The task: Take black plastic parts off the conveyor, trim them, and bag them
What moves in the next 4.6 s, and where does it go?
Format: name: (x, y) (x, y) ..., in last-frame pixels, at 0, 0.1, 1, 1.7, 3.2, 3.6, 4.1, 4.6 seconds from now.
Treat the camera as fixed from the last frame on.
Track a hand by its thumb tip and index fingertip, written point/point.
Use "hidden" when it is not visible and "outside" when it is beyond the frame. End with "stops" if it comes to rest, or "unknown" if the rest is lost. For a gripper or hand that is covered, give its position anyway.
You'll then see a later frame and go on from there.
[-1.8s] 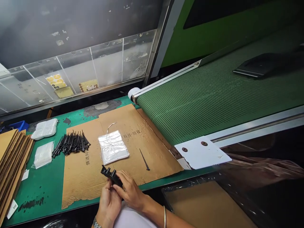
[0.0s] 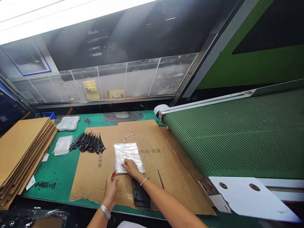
black plastic part: (141, 194) (141, 194) (141, 194) (141, 194) (141, 194) (141, 192) (129, 199) (124, 191)
clear plastic bag: (128, 157) (128, 158) (132, 177) (133, 196) (131, 185) (116, 181) (122, 179) (121, 183)
right hand: (121, 164)/(122, 163) (121, 163)/(122, 162) (120, 164)/(124, 168) (138, 184)/(141, 192) (132, 184)/(133, 189) (144, 193)/(145, 193) (134, 199)/(134, 203) (131, 195)/(130, 193)

